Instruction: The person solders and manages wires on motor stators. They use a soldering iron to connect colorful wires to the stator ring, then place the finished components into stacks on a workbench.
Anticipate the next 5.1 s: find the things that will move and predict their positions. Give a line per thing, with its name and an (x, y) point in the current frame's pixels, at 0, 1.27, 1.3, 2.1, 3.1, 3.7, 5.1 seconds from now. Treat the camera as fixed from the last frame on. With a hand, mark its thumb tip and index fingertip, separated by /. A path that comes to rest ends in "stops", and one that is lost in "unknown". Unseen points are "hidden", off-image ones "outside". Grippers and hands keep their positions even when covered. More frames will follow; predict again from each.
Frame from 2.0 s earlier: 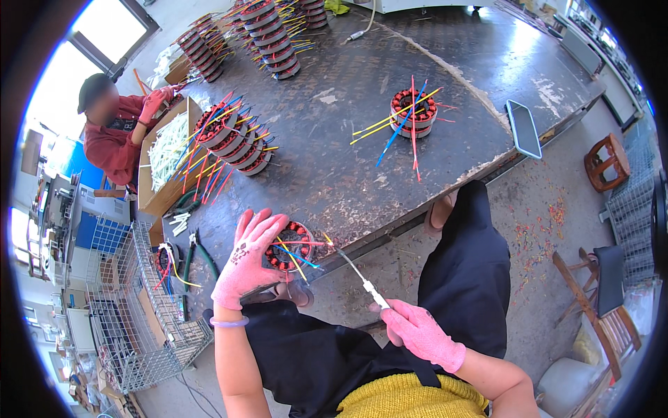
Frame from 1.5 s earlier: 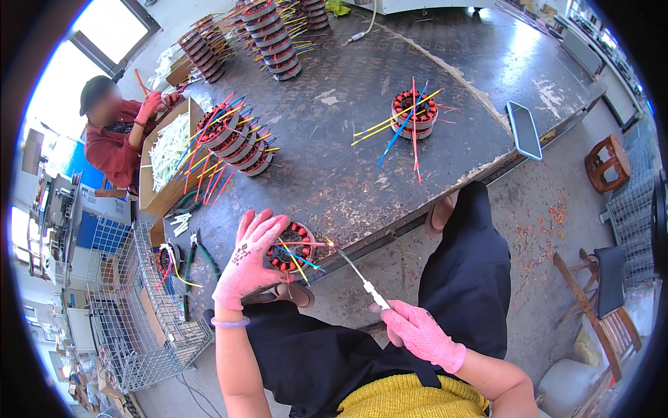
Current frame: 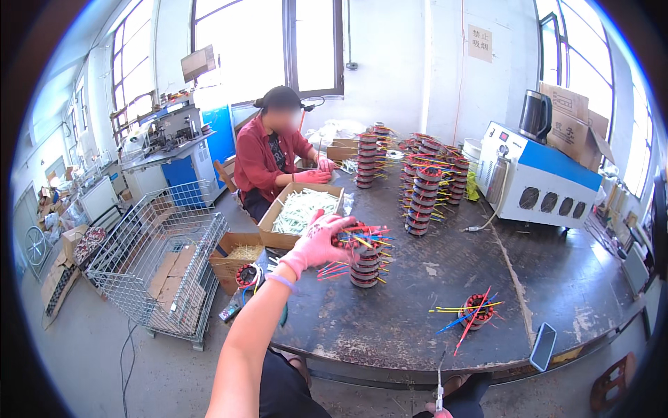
white-handled soldering torch: (439, 392) (442, 395) (443, 395) (442, 395) (445, 396) (448, 399) (462, 402)
stator ring with colored wires: (355, 237) (371, 233) stops
left hand: (353, 260)/(352, 220) (370, 257)/(367, 212) (371, 257)/(367, 211) (372, 255)/(367, 206) (369, 258)/(377, 210) (369, 255)/(371, 211) (457, 312)/(459, 277)
right hand: (442, 410)/outside (443, 415)/outside (442, 415)/outside (443, 415)/outside (440, 413)/outside outside/(431, 416) outside/(447, 414)

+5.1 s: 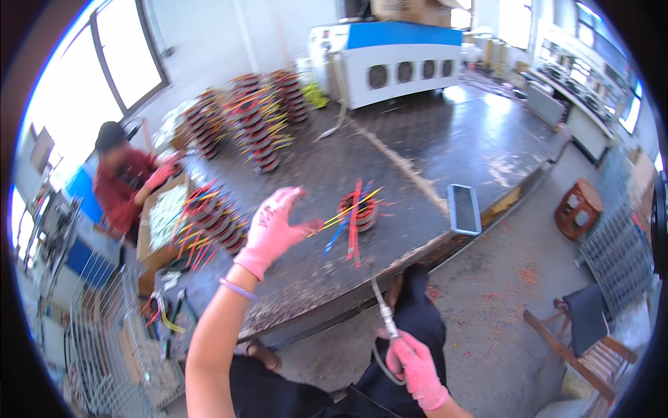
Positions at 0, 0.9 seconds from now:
white-handled soldering torch: (386, 313) (348, 338)
stator ring with colored wires: (358, 208) (259, 296)
left hand: (319, 227)/(301, 191) (265, 319)/(253, 270)
right hand: (396, 341)/(380, 333) (358, 365)/(347, 359)

